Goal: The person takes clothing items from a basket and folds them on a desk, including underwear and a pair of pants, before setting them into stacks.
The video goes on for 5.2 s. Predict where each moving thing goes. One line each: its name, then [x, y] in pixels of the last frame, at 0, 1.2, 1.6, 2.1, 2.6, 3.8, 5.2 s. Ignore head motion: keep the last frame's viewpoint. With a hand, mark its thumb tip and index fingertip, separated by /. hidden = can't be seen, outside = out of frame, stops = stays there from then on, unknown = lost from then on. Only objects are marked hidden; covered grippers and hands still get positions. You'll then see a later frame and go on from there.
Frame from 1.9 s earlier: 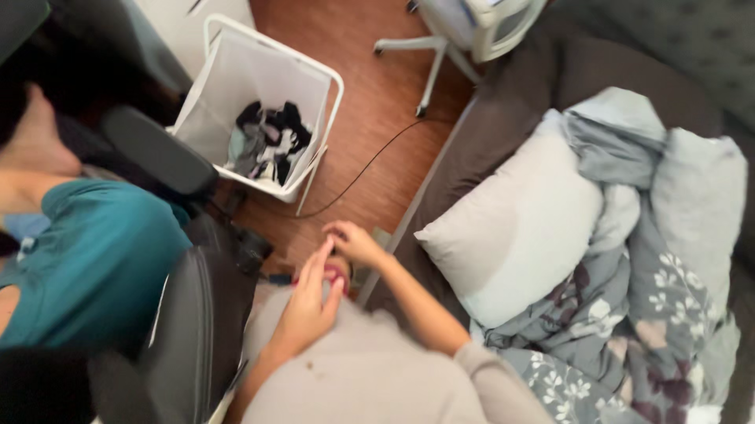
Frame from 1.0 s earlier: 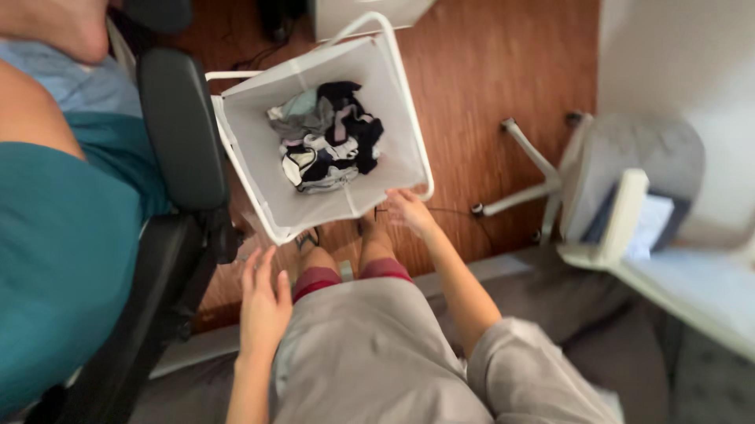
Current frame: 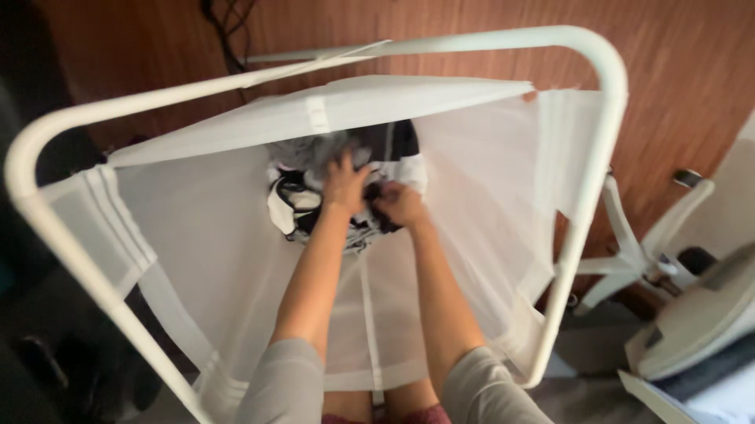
light gray boxer briefs: [357, 236] [343, 199] [405, 136] [425, 200] [399, 235] [590, 320] hidden
black briefs with mauve waistband: [377, 200] [263, 200] [261, 204] [344, 235] [361, 246] outside hidden
bunch of mixed clothes: [342, 183] [355, 145] [323, 152] [352, 165] [370, 203] [553, 323] hidden
left hand: [361, 205]/[373, 163] [256, 241]/[211, 203] [262, 238]/[219, 200] [346, 258]/[335, 196] [372, 228]/[355, 193] [406, 356]/[440, 302] unknown
right hand: [376, 201]/[386, 191] [348, 183]/[329, 169] [455, 128]/[453, 112] [426, 197]/[439, 181] [390, 210]/[396, 178] outside unknown

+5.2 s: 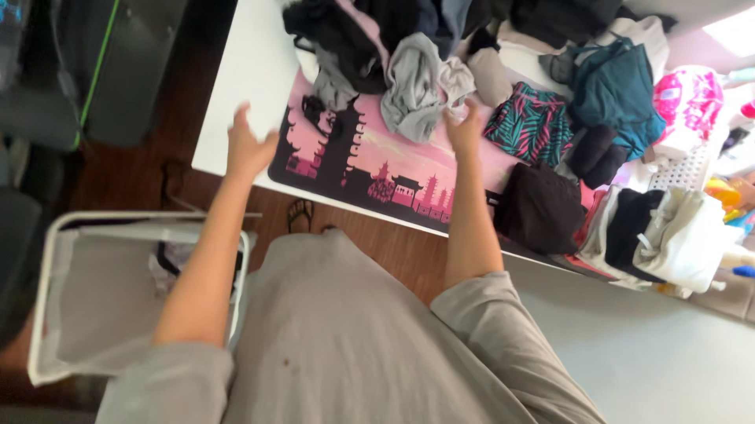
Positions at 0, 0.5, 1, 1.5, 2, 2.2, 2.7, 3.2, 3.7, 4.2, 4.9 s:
light gray boxer briefs: [412, 88] [392, 136] [394, 164] [453, 165] [430, 174] [432, 180] [450, 141] [465, 132] [473, 153] [406, 187] [425, 137]
left hand: [274, 133]/[244, 106] [369, 162]/[364, 156] [346, 157]/[357, 138] [343, 148]/[358, 137] [389, 190]/[396, 179] [407, 210]/[405, 200] [396, 74]/[402, 77] [414, 70]/[412, 58] [386, 113]/[399, 113] [332, 226]/[339, 216] [389, 198]/[392, 175]
right hand: [443, 113]/[447, 112] [411, 201]/[409, 201] [478, 182]/[463, 172] [520, 215]/[569, 199] [461, 207]/[493, 188] [472, 199]/[487, 191] [557, 197]/[544, 189] [577, 182]/[600, 177] [589, 205]/[598, 205] [461, 255]/[463, 244] [548, 176]/[510, 153]

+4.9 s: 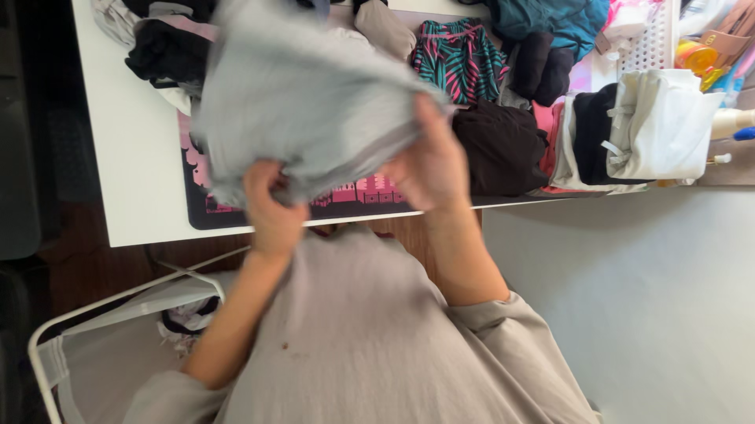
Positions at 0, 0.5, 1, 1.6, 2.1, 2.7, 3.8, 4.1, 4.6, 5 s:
light gray boxer briefs: [307, 106] [410, 196] [413, 131] [376, 114] [325, 172] [313, 171] [314, 176] [314, 176] [321, 172] [322, 168]
left hand: [297, 184]/[281, 160] [270, 172]/[282, 133] [345, 194]/[349, 165] [236, 169]/[220, 170] [270, 237]/[271, 232] [340, 203]/[353, 183] [354, 199]/[364, 178] [355, 198]/[361, 180] [344, 182]/[348, 151] [335, 181]/[346, 146]
right hand: [425, 102]/[382, 92] [465, 173]/[462, 140] [484, 139]/[487, 132] [503, 143]/[503, 137] [421, 208]/[416, 200] [378, 147]/[370, 136] [333, 144]/[337, 139] [326, 137]/[331, 137] [352, 165]/[351, 144] [354, 203]/[353, 170]

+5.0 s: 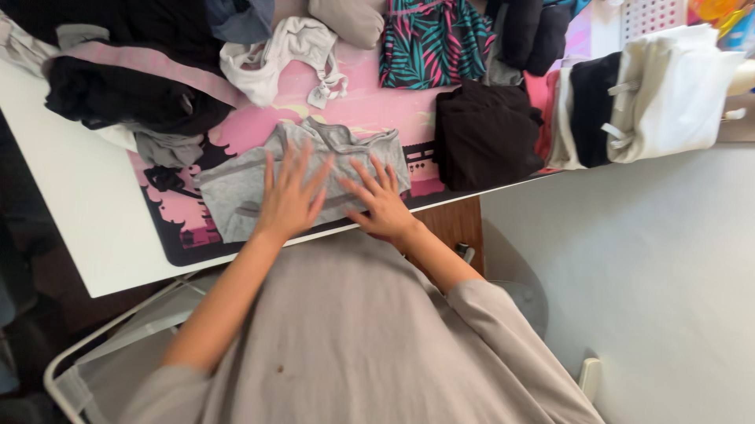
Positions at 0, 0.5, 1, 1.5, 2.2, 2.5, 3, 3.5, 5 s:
light gray boxer briefs: [307, 179] [310, 183] [297, 178] [320, 180] [316, 209] [331, 210] [382, 197] [340, 243] [370, 244]
left hand: [323, 191]/[329, 155] [256, 240]/[265, 217] [297, 217]/[303, 187] [293, 177]/[257, 155] [324, 218]/[325, 179] [356, 215]/[328, 190] [246, 201]/[247, 185] [335, 259]/[342, 192] [348, 236]/[356, 200]
right hand: [347, 209]/[341, 176] [405, 202]/[393, 186] [375, 161]/[378, 140] [326, 217]/[334, 163] [344, 197]/[352, 186] [386, 189]/[346, 172] [440, 158]/[414, 159] [356, 203]/[340, 207] [399, 196]/[404, 158]

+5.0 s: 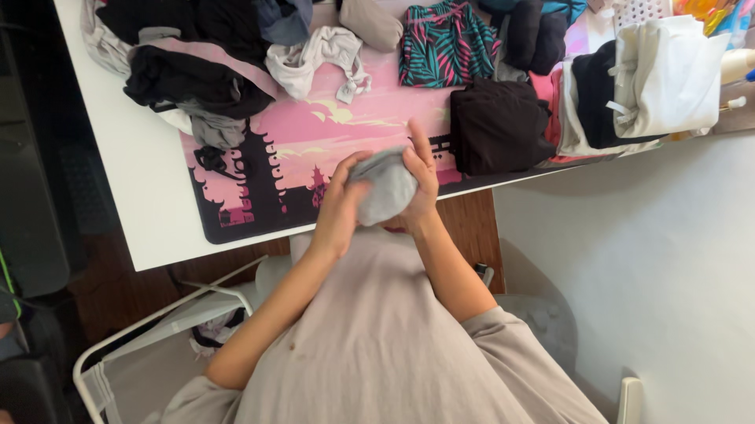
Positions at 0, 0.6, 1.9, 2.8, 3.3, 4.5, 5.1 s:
light gray boxer briefs: [383, 186] [324, 174] [492, 97] [562, 11] [561, 19] stops
black briefs with mauve waistband: [201, 79] [201, 79] [201, 79] [201, 79] [201, 79] [384, 94] [383, 147]
left hand: [363, 189]/[370, 158] [307, 177]/[302, 173] [476, 85]/[455, 86] [435, 67]/[435, 56] [376, 104]/[374, 91] [312, 122]/[335, 129] [311, 128]/[328, 119]
right hand: [408, 155]/[411, 124] [346, 180]/[353, 165] [510, 80]/[494, 95] [528, 45]/[563, 17] [430, 73]/[432, 43] [421, 52]/[373, 36] [474, 121]/[459, 126]

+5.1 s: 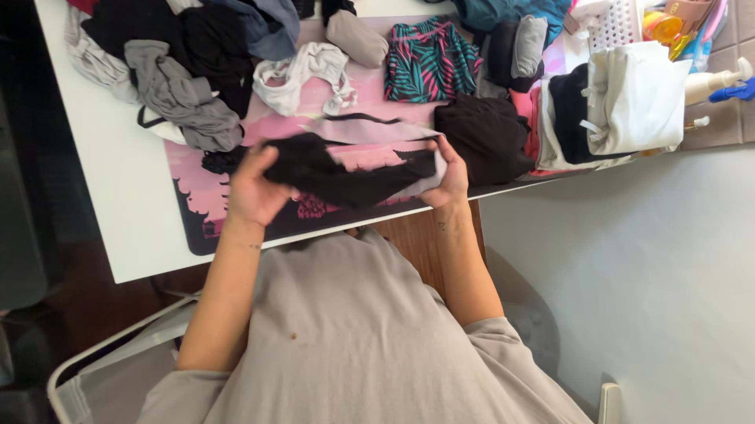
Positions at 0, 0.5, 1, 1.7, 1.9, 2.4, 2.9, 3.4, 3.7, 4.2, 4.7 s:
black briefs with mauve waistband: [352, 165] [387, 161] [402, 170] [360, 132] [376, 118] [373, 129] [348, 141] [340, 116] [333, 152] [334, 159] [333, 158]
left hand: [275, 149]/[293, 139] [313, 187]/[298, 180] [332, 189]/[337, 171] [369, 176]/[364, 158] [268, 110]/[264, 83] [302, 116]/[311, 104] [241, 111]/[248, 104] [250, 179]/[247, 169] [269, 235]/[281, 223] [268, 199]/[257, 193] [279, 202]/[296, 178]
right hand: [444, 138]/[430, 143] [457, 144]/[441, 117] [456, 153]/[442, 145] [400, 144]/[387, 142] [465, 119]/[440, 129] [433, 166]/[423, 122] [460, 125]/[457, 133] [449, 155]/[452, 160] [412, 193]/[409, 189] [417, 178]/[420, 167] [397, 182]/[383, 170]

